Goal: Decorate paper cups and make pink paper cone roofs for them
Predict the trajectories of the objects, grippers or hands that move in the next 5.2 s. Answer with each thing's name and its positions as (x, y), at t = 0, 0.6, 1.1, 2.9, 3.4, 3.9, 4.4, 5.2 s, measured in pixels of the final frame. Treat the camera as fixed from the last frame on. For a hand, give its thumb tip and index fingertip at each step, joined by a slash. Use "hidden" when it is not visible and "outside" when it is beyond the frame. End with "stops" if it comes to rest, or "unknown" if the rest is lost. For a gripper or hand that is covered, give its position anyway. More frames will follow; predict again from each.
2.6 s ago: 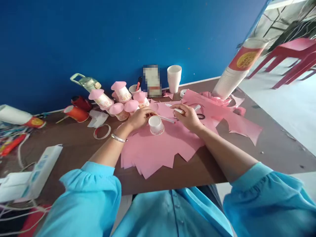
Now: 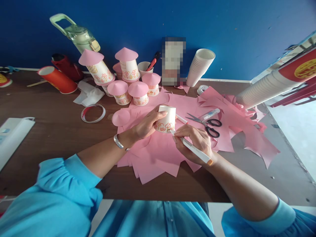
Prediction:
left hand: (165, 115)/(168, 118) (166, 122)/(168, 119) (167, 113)/(172, 115) (169, 114)/(172, 110) (170, 115)/(174, 111) (171, 118)/(172, 113) (171, 116)/(174, 108) (172, 116)/(173, 108)

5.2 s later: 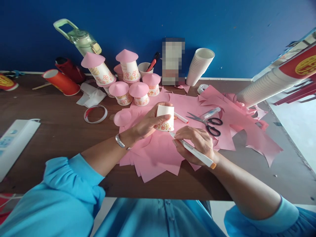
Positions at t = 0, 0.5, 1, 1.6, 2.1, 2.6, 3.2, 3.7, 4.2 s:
white marker with orange end: (195, 152) (194, 149) (191, 147) (191, 146) (192, 147) (190, 149) (189, 148) (192, 151) (194, 151)
left hand: (172, 116)/(173, 107) (165, 109)/(173, 107) (164, 125)/(167, 117) (163, 124)/(169, 118) (166, 127)/(167, 119) (166, 117)/(173, 111) (167, 119)/(175, 112) (165, 122)/(168, 113) (169, 112)/(174, 103)

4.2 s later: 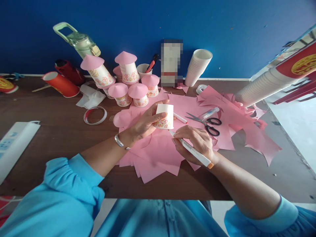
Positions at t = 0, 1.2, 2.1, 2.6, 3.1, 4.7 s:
left hand: (168, 113)/(173, 104) (171, 117)/(171, 107) (168, 114)/(172, 105) (166, 114)/(172, 105) (168, 116)/(174, 107) (163, 120)/(165, 115)

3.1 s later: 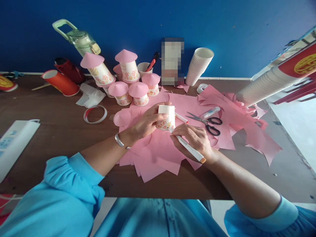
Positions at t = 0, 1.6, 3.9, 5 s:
left hand: (169, 115)/(174, 106) (164, 119)/(166, 114) unknown

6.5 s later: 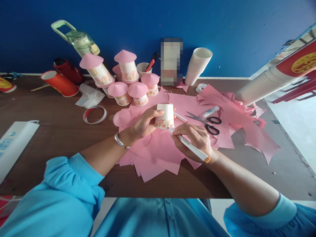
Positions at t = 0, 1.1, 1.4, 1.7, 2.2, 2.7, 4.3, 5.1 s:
right hand: (176, 133)/(174, 137) (177, 134)/(173, 139) (176, 133)/(173, 137) (175, 133)/(173, 138) (179, 131)/(177, 134) (172, 139)/(172, 139) (173, 134)/(172, 138) (175, 135)/(172, 140)

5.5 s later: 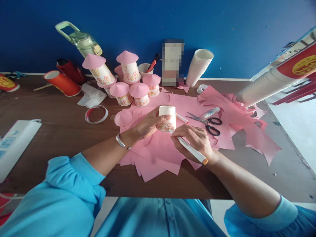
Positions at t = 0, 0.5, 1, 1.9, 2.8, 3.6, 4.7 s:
left hand: (173, 116)/(175, 117) (170, 115)/(173, 114) (168, 113)/(174, 110) (167, 123)/(175, 113) (167, 114)/(175, 110) (170, 126)/(174, 118) (167, 117)/(175, 110)

